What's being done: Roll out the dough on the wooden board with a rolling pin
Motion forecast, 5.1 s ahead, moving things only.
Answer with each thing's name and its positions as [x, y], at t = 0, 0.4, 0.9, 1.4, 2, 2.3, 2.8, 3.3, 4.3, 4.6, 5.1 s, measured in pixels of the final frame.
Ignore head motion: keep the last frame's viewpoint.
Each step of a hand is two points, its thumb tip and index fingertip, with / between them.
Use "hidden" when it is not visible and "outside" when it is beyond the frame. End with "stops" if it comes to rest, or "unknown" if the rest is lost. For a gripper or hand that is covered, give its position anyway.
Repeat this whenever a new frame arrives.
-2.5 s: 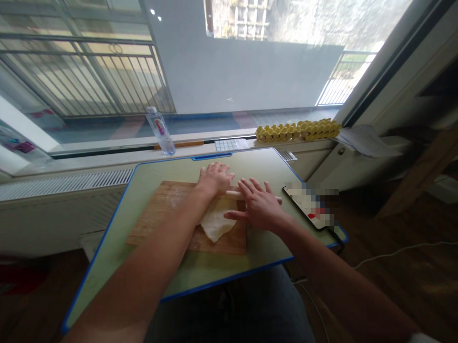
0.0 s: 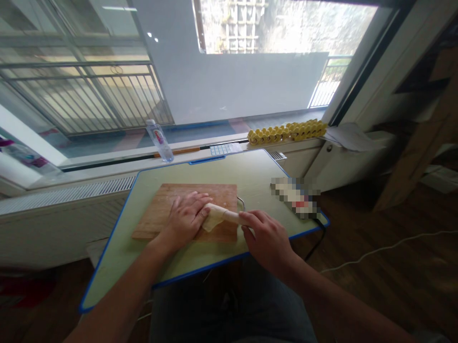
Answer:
wooden rolling pin: [223, 212] [228, 203] [229, 185] [225, 193] [214, 200] [224, 205] [211, 208] [225, 206] [223, 198] [213, 203] [219, 199]
left hand: [208, 208]/[213, 201] [214, 196]/[217, 190] [214, 164]/[213, 164] [189, 205]/[190, 198] [200, 190]/[201, 180] [218, 184]/[219, 178] [201, 191]/[207, 182] [219, 185]/[222, 177] [227, 175]/[224, 170] stops
right hand: [246, 225]/[238, 218] [248, 203]/[246, 199] [243, 188]/[246, 195] [240, 202]/[243, 206] [224, 217]/[224, 207] [227, 219]/[228, 208] [207, 242]/[210, 214] [230, 218]/[229, 204] [222, 212]/[227, 195] [207, 225]/[214, 202] [219, 215]/[219, 197]

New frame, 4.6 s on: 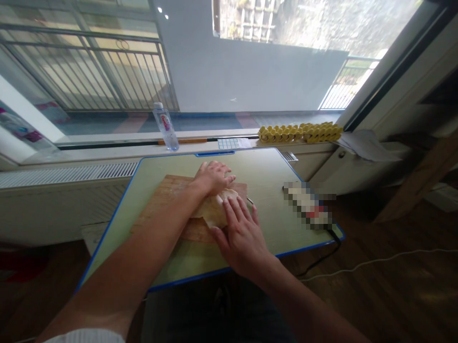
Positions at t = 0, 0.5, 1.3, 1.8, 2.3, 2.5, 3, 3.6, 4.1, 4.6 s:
wooden rolling pin: [221, 201] [228, 197] [211, 203] [229, 200] [216, 190] [202, 187] [210, 172] [213, 178] [211, 186] [212, 188]
wooden cutting board: [193, 210] [193, 210] [193, 210] [193, 210] [186, 217] [179, 229] [194, 217] [198, 220] stops
flat sheet of dough: [216, 210] [216, 210] [216, 210] [216, 210] [208, 210] [199, 212] [209, 194] stops
left hand: [235, 176]/[231, 171] [237, 173]/[234, 169] [221, 181]/[224, 175] [232, 176]/[228, 174] [177, 181]/[179, 184] [163, 197]/[161, 192] [166, 201]/[162, 198] [194, 161]/[193, 162] [197, 173]/[199, 168] [197, 178]/[199, 168]
right hand: [215, 226]/[223, 200] [228, 216]/[228, 196] [212, 229]/[208, 208] [232, 214]/[234, 199] [229, 208]/[227, 198] [221, 196]/[218, 189] [232, 179]/[229, 174] [230, 182]/[227, 177] [216, 202]/[214, 183] [218, 201]/[214, 185]

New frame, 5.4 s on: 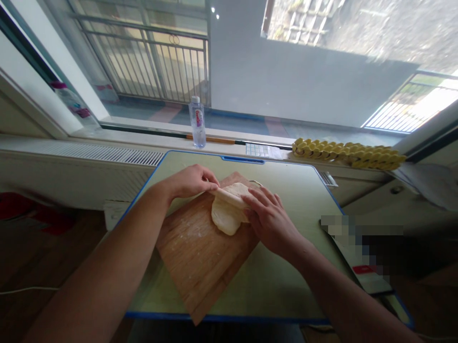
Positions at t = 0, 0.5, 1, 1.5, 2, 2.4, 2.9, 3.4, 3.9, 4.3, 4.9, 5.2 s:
wooden rolling pin: [233, 200] [232, 199] [232, 191] [233, 200] [233, 196] [233, 198] [231, 209] [226, 219] [233, 205] [227, 216] [228, 223] [228, 215]
left hand: [217, 188]/[218, 189] [218, 188]/[216, 188] [215, 178]/[217, 173] [210, 188]/[212, 181] [213, 179]/[216, 173] [211, 183]/[214, 178] [208, 198]/[214, 187] [202, 210]/[207, 193] [219, 204]/[217, 193] [216, 230]/[209, 202] [218, 247]/[209, 215] [219, 229]/[209, 204]
right hand: [247, 209]/[241, 198] [244, 208]/[244, 203] [250, 197]/[249, 185] [254, 199]/[249, 187] [252, 195]/[248, 188] [250, 201]/[249, 189] [242, 236]/[254, 208] [227, 273]/[243, 231] [243, 219]/[256, 197] [243, 228]/[255, 202] [246, 243]/[257, 213] [240, 221]/[251, 199]

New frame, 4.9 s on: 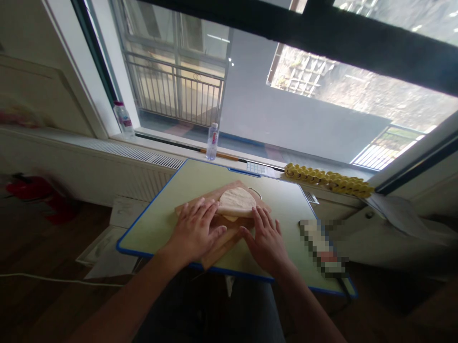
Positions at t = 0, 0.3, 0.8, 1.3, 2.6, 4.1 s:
wooden rolling pin: [231, 212] [231, 207] [232, 210] [232, 212] [228, 216] [240, 205]
flat sheet of dough: [236, 203] [236, 203] [236, 203] [236, 203] [233, 202] [242, 211]
left hand: [222, 226]/[218, 204] [224, 214]/[217, 198] [229, 222]/[219, 200] [230, 225]/[219, 202] [195, 190]/[191, 189] [231, 185]/[228, 185]
right hand: [242, 227]/[252, 209] [239, 212]/[248, 199] [242, 216]/[250, 201] [242, 219]/[250, 203] [252, 231]/[248, 225] [257, 206]/[256, 201]

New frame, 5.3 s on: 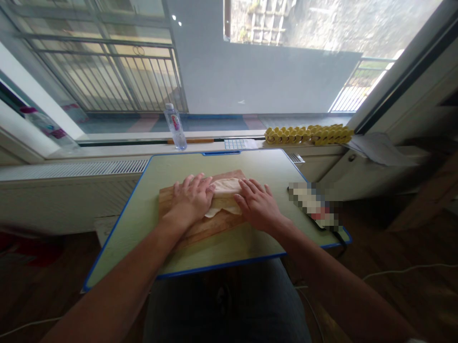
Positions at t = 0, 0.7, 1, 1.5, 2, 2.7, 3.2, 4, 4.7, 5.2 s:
wooden rolling pin: [223, 195] [222, 190] [223, 191] [226, 192] [226, 199] [229, 201] [230, 204] [224, 193] [227, 196] [227, 199]
left hand: [213, 185]/[211, 178] [213, 180]/[212, 172] [213, 181]/[212, 173] [214, 168]/[209, 162] [219, 180]/[213, 173] [221, 186]/[215, 177] [221, 192]/[216, 182] [220, 171]/[212, 166] [222, 175]/[215, 169] [222, 181]/[217, 173]
right hand: [235, 194]/[237, 181] [232, 185]/[235, 177] [233, 186]/[237, 176] [236, 169]/[241, 163] [236, 183]/[243, 173] [238, 189]/[245, 178] [241, 194]/[246, 182] [236, 171]/[240, 166] [235, 173]/[241, 167] [237, 180]/[242, 166]

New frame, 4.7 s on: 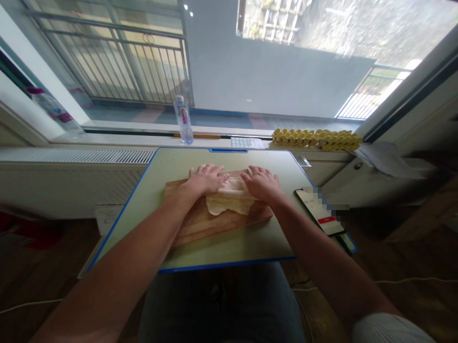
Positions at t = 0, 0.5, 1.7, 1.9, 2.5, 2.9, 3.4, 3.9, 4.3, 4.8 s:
left hand: [229, 173]/[221, 166] [229, 179]/[223, 170] [231, 189]/[224, 177] [232, 189]/[224, 177] [233, 185]/[226, 174] [232, 192]/[226, 179] [234, 180]/[226, 170] [235, 187]/[229, 175] [234, 173]/[224, 167] [237, 182]/[228, 170]
right hand: [243, 172]/[248, 167] [245, 179]/[249, 166] [243, 188]/[249, 175] [244, 188]/[248, 174] [241, 186]/[247, 174] [243, 191]/[246, 178] [240, 179]/[247, 168] [243, 185]/[245, 173] [240, 171]/[243, 165] [242, 175]/[245, 167]

